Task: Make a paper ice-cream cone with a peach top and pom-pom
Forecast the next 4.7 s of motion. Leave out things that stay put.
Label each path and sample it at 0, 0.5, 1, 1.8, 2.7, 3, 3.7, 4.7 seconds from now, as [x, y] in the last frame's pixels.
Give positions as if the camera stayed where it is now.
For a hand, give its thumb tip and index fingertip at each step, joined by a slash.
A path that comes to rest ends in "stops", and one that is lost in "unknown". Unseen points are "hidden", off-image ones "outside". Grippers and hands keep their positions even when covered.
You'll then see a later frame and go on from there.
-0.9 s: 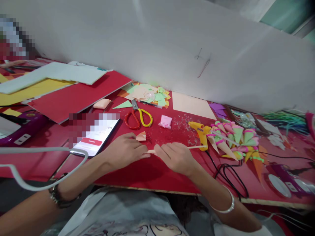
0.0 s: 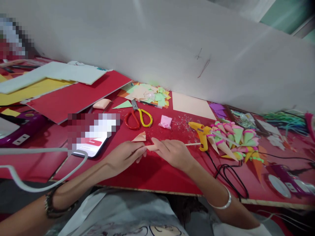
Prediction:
thin wooden stick: [173, 146] [163, 143] [165, 137] [155, 130] [160, 108] stops
stack of peach paper petals: [153, 147] [150, 143] [155, 140] [148, 135] [138, 141] [143, 142] [147, 144] [150, 143]
left hand: [147, 148]/[144, 159] [138, 143]/[137, 142] [146, 147]/[145, 140] [146, 138]/[148, 136] [139, 140]/[140, 135] [141, 143]/[143, 135] [142, 142]/[142, 137] [143, 147]/[146, 147]
right hand: [157, 149]/[153, 140] [154, 148]/[150, 136] [154, 144]/[156, 119] [149, 138]/[143, 117] [145, 121]/[140, 115] [145, 152]/[141, 136] [147, 155]/[146, 136] [152, 151]/[150, 138]

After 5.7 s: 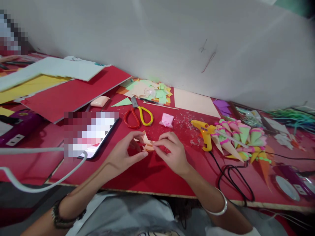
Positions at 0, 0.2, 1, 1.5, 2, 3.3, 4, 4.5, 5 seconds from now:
yellow hot glue gun: [204, 132] [204, 132] [204, 132] [204, 132] [204, 132] [205, 132] [203, 129] [171, 148] [171, 149]
stack of peach paper petals: [148, 144] [149, 142] [152, 140] [151, 142] [154, 138] [145, 142] [139, 154] stops
left hand: [146, 150]/[144, 135] [149, 150]/[147, 139] [146, 144]/[144, 144] [141, 150]/[145, 151] unknown
right hand: [156, 146]/[153, 146] [156, 146]/[154, 148] [159, 144]/[158, 146] [159, 143]/[159, 146] [160, 141]/[160, 144] [197, 145]/[202, 147] [196, 140]/[201, 137] [170, 160]/[176, 152] [173, 159]/[176, 152]

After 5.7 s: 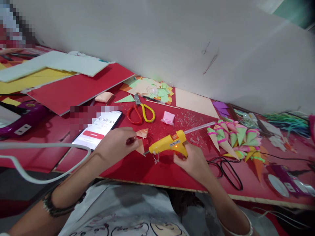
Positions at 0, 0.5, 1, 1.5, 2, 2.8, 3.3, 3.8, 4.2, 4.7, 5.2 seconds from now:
yellow hot glue gun: [173, 144] [172, 142] [172, 142] [172, 139] [172, 137] [179, 135] [217, 131] [216, 131] [214, 129] [217, 130] [217, 130]
stack of peach paper petals: [140, 147] [139, 151] [140, 150] [140, 151] [140, 153] [141, 154] [145, 150] [145, 150] [146, 150] [149, 153] [150, 152]
left hand: [135, 140]/[129, 146] [136, 141]/[129, 147] [138, 139]/[131, 146] [137, 141]/[129, 147] [138, 142]/[130, 149] [137, 142]/[131, 149] [142, 136]/[132, 144] [142, 138]/[131, 145] [143, 137]/[133, 145] [147, 142]/[140, 148] [148, 142]/[143, 149]
right hand: [176, 153]/[177, 148] [175, 151]/[177, 147] [177, 152]/[177, 147] [177, 148]/[176, 143] [177, 147]/[176, 142] [177, 146]/[182, 142] [214, 138]/[216, 138] [215, 138]/[219, 139] [212, 135]/[215, 136] [158, 143]/[152, 138] [151, 143]/[147, 143]

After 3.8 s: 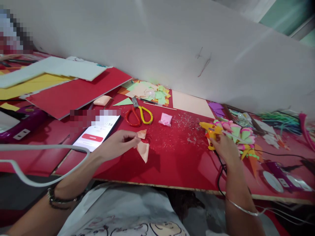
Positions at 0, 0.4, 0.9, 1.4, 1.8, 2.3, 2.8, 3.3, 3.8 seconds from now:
stack of peach paper petals: [143, 151] [144, 150] [147, 153] [148, 153] [148, 150] [154, 146] stops
left hand: [140, 139]/[130, 146] [141, 138]/[131, 146] [145, 143]/[138, 149] [146, 143]/[141, 150] [140, 143]/[145, 138] [142, 150]/[145, 144] [144, 149]/[145, 143] [144, 154]/[146, 151] [144, 155]/[146, 153]
right hand: [211, 137]/[215, 138] [208, 135]/[211, 136] [155, 143]/[149, 139] [149, 144]/[145, 144] [151, 140]/[151, 140] [157, 136]/[157, 134] [159, 136]/[159, 135] [155, 138]/[157, 135] [153, 136]/[155, 134]

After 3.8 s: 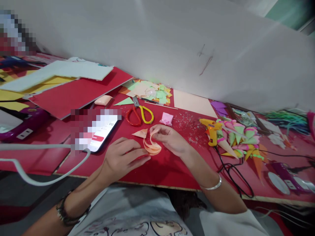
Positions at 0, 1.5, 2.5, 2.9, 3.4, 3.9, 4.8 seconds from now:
stack of peach paper petals: [153, 146] [134, 147] [138, 144] [137, 142] [137, 142] [140, 141] [146, 146]
stack of peach paper petals: [141, 134] [141, 134] [146, 130] [148, 146] [149, 143] [154, 142] [153, 141]
left hand: [145, 155]/[146, 153] [125, 154]/[129, 154] [130, 152]/[132, 152] [131, 151]/[133, 150] [131, 149]/[132, 148] [135, 150]/[135, 151] [140, 152]/[142, 154]
right hand: [153, 136]/[156, 134] [131, 119]/[119, 119] [152, 130]/[154, 131] [162, 135]/[154, 133] [153, 141]/[151, 142] [159, 141]/[155, 141] [157, 147]/[160, 151]

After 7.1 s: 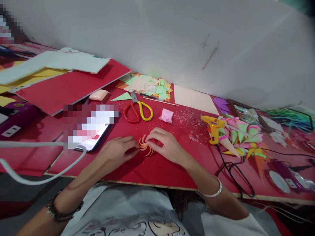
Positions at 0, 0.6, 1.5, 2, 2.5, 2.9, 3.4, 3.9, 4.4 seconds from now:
left hand: [137, 149]/[138, 149] [141, 150]/[139, 149] [143, 148]/[141, 148] stops

